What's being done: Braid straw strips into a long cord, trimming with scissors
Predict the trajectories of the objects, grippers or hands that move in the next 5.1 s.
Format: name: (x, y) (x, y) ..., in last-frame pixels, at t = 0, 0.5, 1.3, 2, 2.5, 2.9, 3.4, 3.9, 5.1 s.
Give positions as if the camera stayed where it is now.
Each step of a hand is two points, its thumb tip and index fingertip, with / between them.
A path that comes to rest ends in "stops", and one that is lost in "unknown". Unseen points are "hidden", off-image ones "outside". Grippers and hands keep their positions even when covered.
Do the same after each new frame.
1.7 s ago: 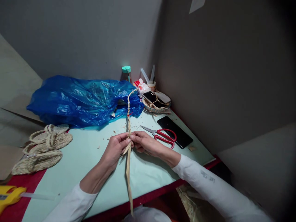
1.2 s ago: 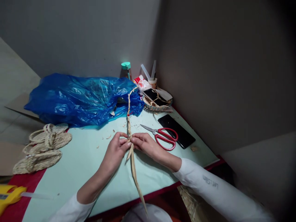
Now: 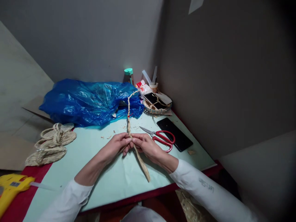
left hand: (134, 138)/(132, 140) (133, 141)/(132, 142) (132, 140)/(133, 142) (130, 141)/(128, 137) (125, 144)/(123, 149) (130, 156)/(136, 153) (135, 138)/(134, 142) (135, 143)/(133, 146) (133, 143)/(135, 136)
right hand: (131, 139)/(132, 146) (136, 145)/(136, 147) (137, 148)/(134, 149) (128, 139)/(130, 148) (130, 142)/(137, 150) (131, 142)/(129, 148) (131, 141)/(131, 150) (137, 144)/(139, 147) (135, 142)/(132, 150)

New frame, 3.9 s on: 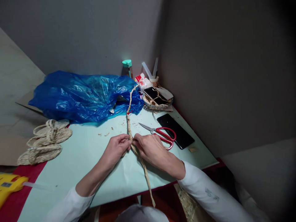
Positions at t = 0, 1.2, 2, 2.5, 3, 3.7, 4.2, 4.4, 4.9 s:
red-handled scissors: (158, 132) (158, 132) (158, 132) (155, 133) (160, 164) (147, 163) (155, 157) (154, 134) (156, 129)
left hand: (133, 141)/(132, 144) (131, 141)/(134, 134) (132, 141)/(129, 145) (131, 139)/(131, 141) (130, 138)/(129, 140) (129, 141)/(130, 141) (131, 141)/(129, 142) (130, 141)/(131, 142) (130, 142)/(126, 148)
right hand: (136, 142)/(138, 145) (134, 140)/(130, 149) (138, 139)/(135, 139) (164, 139)/(159, 135) (151, 176)/(152, 149) (140, 162)/(141, 154) (150, 152)/(150, 156) (157, 137)/(159, 135) (152, 147)/(149, 151)

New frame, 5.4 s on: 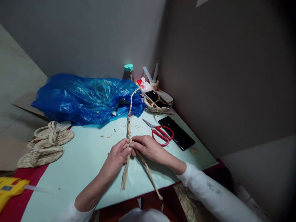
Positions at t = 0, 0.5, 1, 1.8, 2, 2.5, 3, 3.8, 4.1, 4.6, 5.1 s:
left hand: (134, 147)/(133, 147) (129, 148)/(130, 153) (134, 159)/(139, 159) (137, 145)/(135, 149) (136, 146)/(132, 152) (137, 145)/(133, 150) (138, 146)/(134, 150) (136, 145)/(135, 146) (136, 149)/(133, 144) (132, 161)/(136, 167) (136, 144)/(135, 144)
right hand: (130, 143)/(133, 151) (134, 144)/(136, 149) (135, 146)/(136, 149) (138, 146)/(138, 150) (138, 147)/(140, 151) (139, 146)/(140, 151) (139, 147)/(140, 152) (135, 148)/(137, 146) (133, 145)/(135, 155) (133, 147)/(132, 160) (137, 145)/(140, 155)

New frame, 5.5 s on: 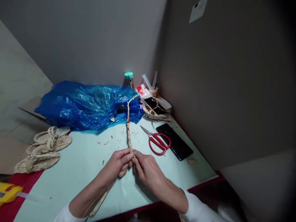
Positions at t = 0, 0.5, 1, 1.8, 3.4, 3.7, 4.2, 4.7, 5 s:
braided straw cord: (129, 138) (128, 138) (127, 140) (126, 144) (125, 145) (132, 153) (131, 140) (127, 140) (127, 138)
left hand: (135, 153)/(136, 158) (132, 154)/(127, 161) (132, 156)/(125, 161) (129, 156)/(124, 161) (126, 156)/(120, 159) (133, 160)/(126, 164) (128, 159)/(124, 161) (130, 158)/(122, 161) (130, 155)/(124, 159)
right hand: (134, 159)/(130, 161) (139, 168)/(133, 166) (135, 158)/(139, 166) (114, 123)/(113, 126) outside (138, 187)/(131, 177) (136, 161)/(133, 159) (135, 130)/(131, 128) (128, 122)/(126, 123)

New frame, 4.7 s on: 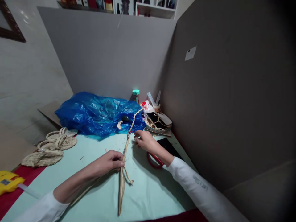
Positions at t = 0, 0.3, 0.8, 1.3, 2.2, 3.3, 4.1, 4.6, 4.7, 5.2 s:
braided straw cord: (126, 147) (127, 147) (128, 144) (128, 144) (127, 142) (123, 130) (128, 128) (130, 127) stops
left hand: (127, 165)/(119, 167) (128, 162)/(120, 165) (125, 161)/(119, 163) (123, 163)/(119, 163) (123, 160)/(118, 161) (116, 139)/(118, 135) (133, 128)/(127, 133) (134, 128)/(132, 127) stops
right hand: (135, 139)/(132, 138) (130, 132)/(128, 133) (134, 130)/(134, 130) (129, 127)/(133, 126) (128, 129)/(129, 127) unknown

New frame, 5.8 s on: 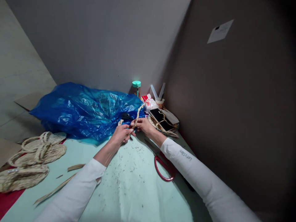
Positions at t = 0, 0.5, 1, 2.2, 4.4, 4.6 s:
braided straw cord: (131, 129) (130, 127) (129, 128) (126, 125) (128, 124) (129, 124)
left hand: (135, 130)/(134, 130) (131, 126)/(130, 127) (129, 123)/(129, 126) unknown
right hand: (130, 124)/(132, 126) (134, 125)/(134, 127) (132, 130)/(130, 130) (129, 128)/(127, 128) (128, 131)/(128, 132) (126, 131)/(128, 131)

